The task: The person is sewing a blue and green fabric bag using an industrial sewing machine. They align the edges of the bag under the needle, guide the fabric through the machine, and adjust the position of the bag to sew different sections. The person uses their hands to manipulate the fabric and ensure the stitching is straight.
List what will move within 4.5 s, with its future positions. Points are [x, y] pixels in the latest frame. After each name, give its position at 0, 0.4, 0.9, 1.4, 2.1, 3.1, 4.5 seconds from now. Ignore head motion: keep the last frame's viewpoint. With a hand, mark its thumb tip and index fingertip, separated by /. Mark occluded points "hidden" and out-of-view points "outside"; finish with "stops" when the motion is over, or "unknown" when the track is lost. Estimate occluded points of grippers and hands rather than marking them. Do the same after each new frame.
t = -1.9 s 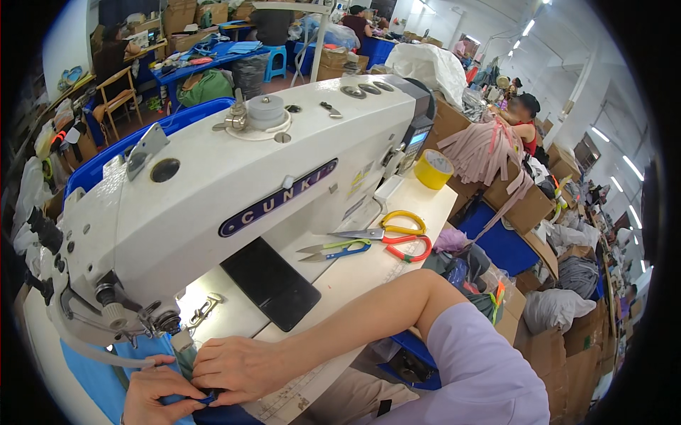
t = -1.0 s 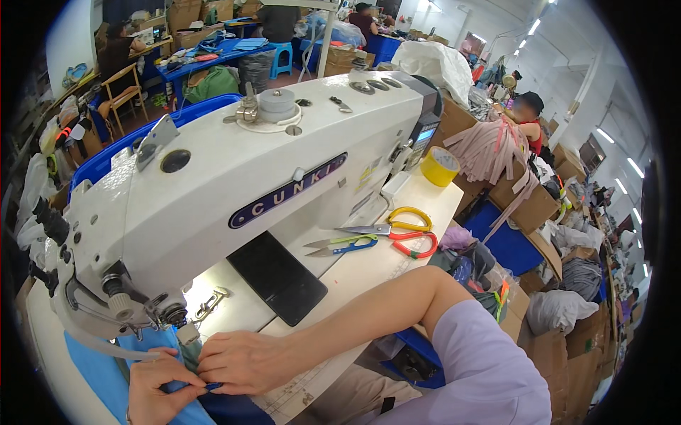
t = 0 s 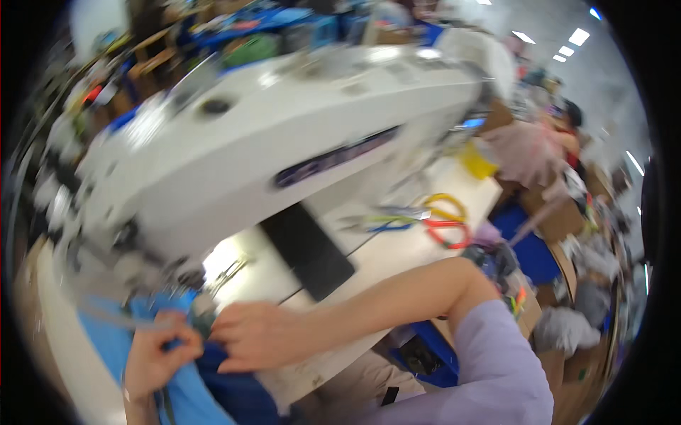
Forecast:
blue and green fabric bag: [186, 382] [180, 377] [188, 377] [188, 378] [196, 392] [183, 373] [193, 359]
left hand: [203, 348]/[198, 344] [178, 320]/[176, 313] [189, 300]/[186, 293] [189, 298]/[186, 295] [187, 321]/[199, 295] [196, 319]/[204, 291] [180, 321]/[189, 302]
right hand: [233, 370]/[238, 346] [258, 392]/[252, 354] [256, 394]/[249, 355] [252, 393]/[247, 357] [251, 391]/[246, 355] [256, 377]/[257, 344] [236, 374]/[243, 350]

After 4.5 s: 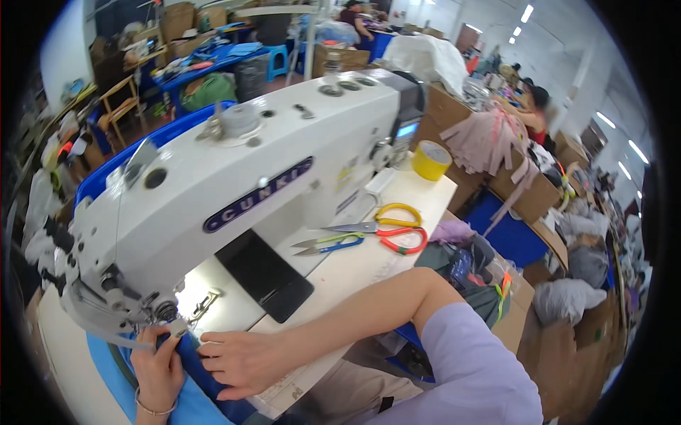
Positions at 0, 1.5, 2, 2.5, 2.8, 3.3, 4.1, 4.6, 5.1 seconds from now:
blue and green fabric bag: [186, 388] [145, 360] [172, 388] [170, 389] [165, 383] [176, 400] [172, 401] [186, 413] [185, 414]
left hand: [171, 355]/[176, 337] [189, 392]/[197, 362] [200, 380]/[203, 358] [203, 383]/[209, 355] [208, 385]/[213, 362] [186, 349]/[194, 332] [205, 391]/[208, 368] [177, 367]/[190, 347] [200, 400]/[207, 385]
right hand: [227, 398]/[230, 375] [224, 399]/[223, 387] [266, 400]/[252, 391] [268, 395]/[251, 388] [264, 393]/[250, 387] [243, 366]/[228, 361] [245, 370]/[227, 362] [242, 371]/[239, 365] [259, 411]/[234, 406]

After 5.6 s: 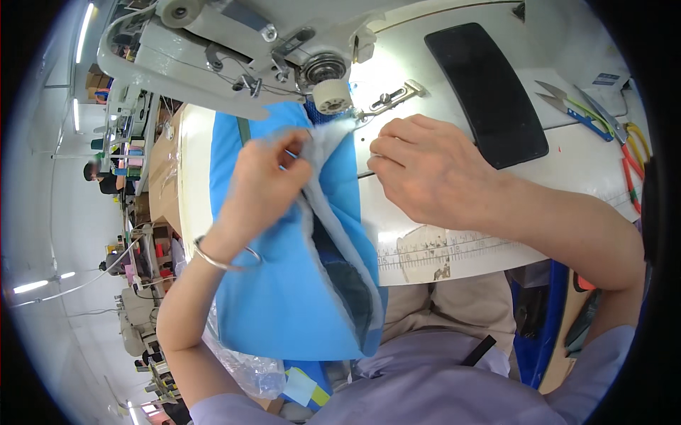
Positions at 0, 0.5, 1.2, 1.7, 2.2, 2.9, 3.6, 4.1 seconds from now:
blue and green fabric bag: [293, 244] [295, 237] [294, 243] [257, 164] [249, 155] [263, 220] [289, 205] [282, 198]
left hand: [303, 164]/[312, 147] [322, 143]/[321, 132] [327, 168]/[340, 128] [329, 160]/[330, 128] [329, 164]/[330, 131] [219, 165]/[234, 138] [270, 205]/[281, 187] [324, 163]/[320, 135]
right hand: [392, 182]/[387, 169] [366, 223]/[358, 181] [368, 219]/[364, 188] [357, 214]/[347, 179] [356, 210]/[344, 179] [367, 254]/[359, 225] [353, 223]/[347, 204] [368, 242]/[361, 224]

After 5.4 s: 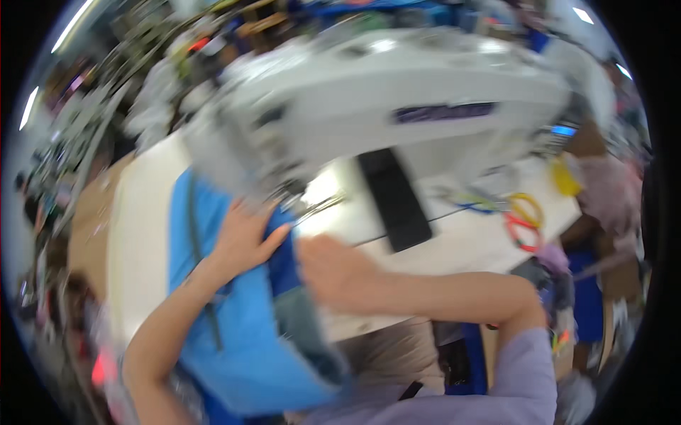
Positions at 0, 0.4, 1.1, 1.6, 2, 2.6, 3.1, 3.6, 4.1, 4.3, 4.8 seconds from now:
blue and green fabric bag: [250, 303] [237, 286] [248, 306] [249, 311] [246, 301] [245, 298] [252, 302] [254, 302] [251, 293] [248, 292] [247, 286]
blue and green thread snips: [473, 202] [473, 202] [473, 202] [473, 202] [473, 202] [473, 202] [473, 202] [473, 202] [479, 195] [386, 226] [331, 237]
left hand: [286, 230]/[275, 202] [277, 222]/[264, 210] [268, 242]/[277, 228] [284, 253]/[285, 224] [270, 249]/[278, 227] [271, 260]/[283, 235] [243, 240]/[263, 231] [251, 241]/[269, 225] [273, 242]/[295, 220] stops
right hand: [315, 290]/[308, 270] [303, 289]/[295, 271] [317, 297]/[300, 277] [318, 301]/[306, 288] [310, 300]/[304, 286] [322, 313]/[318, 302] [317, 310]/[314, 299] [463, 231]/[463, 213] [480, 202]/[479, 191] [390, 235]/[392, 226] [319, 236]/[328, 229]

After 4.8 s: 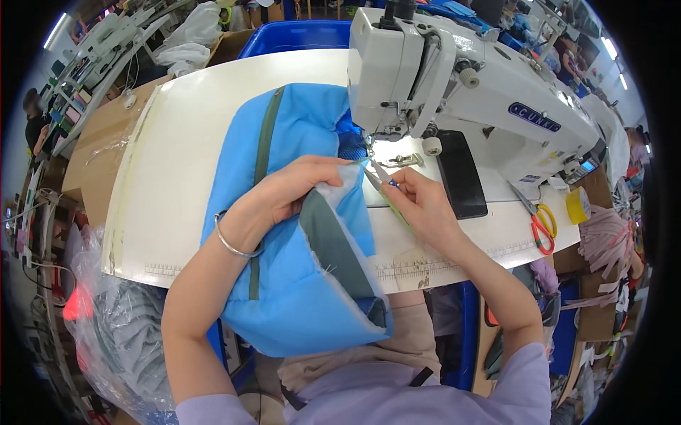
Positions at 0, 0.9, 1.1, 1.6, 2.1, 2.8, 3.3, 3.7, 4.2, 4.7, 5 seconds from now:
blue and green fabric bag: [293, 225] [292, 226] [294, 217] [299, 219] [300, 215] [296, 219] [302, 225] [301, 234] [298, 255] [299, 252] [293, 246]
blue and green thread snips: [390, 193] [499, 204] [511, 192] [502, 196] stops
left hand: [338, 183]/[357, 172] [341, 186]/[355, 175] [351, 194]/[359, 175] [342, 189]/[350, 173] [349, 213]/[363, 177] [346, 206]/[365, 175] [344, 207]/[364, 179] [355, 192]/[372, 197] [351, 246]/[361, 245] [348, 236]/[368, 215] [351, 237]/[371, 213]
right hand: [383, 188]/[388, 186] [493, 203]/[497, 194] [505, 194]/[513, 180] [367, 258]/[366, 228] [367, 255]/[370, 231] [370, 246]/[368, 219] [371, 265]/[368, 240] [362, 325]/[371, 289] [329, 373]/[343, 384] [335, 369]/[345, 384] [331, 377]/[329, 380]

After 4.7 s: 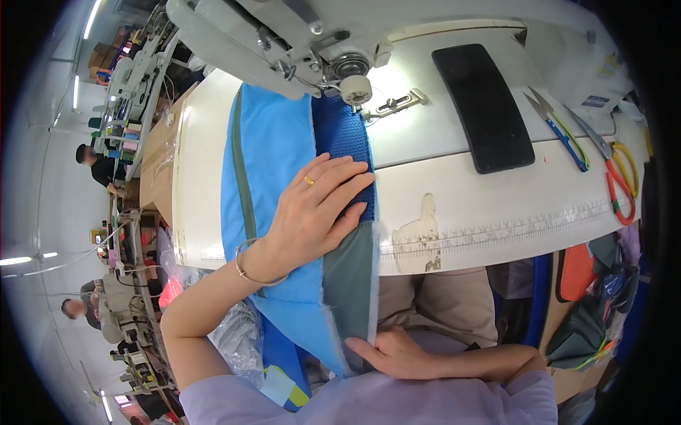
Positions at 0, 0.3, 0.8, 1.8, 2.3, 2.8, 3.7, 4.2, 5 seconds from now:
blue and green fabric bag: [303, 228] [300, 223] [301, 210] [296, 199] [292, 193] [291, 189] [278, 189] stops
left hand: [355, 205]/[369, 180] [357, 206]/[372, 177] [364, 184]/[376, 157] [351, 168]/[357, 157] [358, 232]/[347, 170] [358, 232]/[344, 175] [332, 196]/[340, 169] [354, 213]/[341, 190] [339, 179]/[352, 162]
right hand: [346, 344]/[368, 358] [346, 350]/[354, 351] [358, 340]/[357, 335] [403, 179]/[383, 160] [379, 176]/[370, 164] [383, 178]/[376, 170] [393, 183]/[372, 168] [374, 176]/[362, 164] [394, 187]/[384, 175]

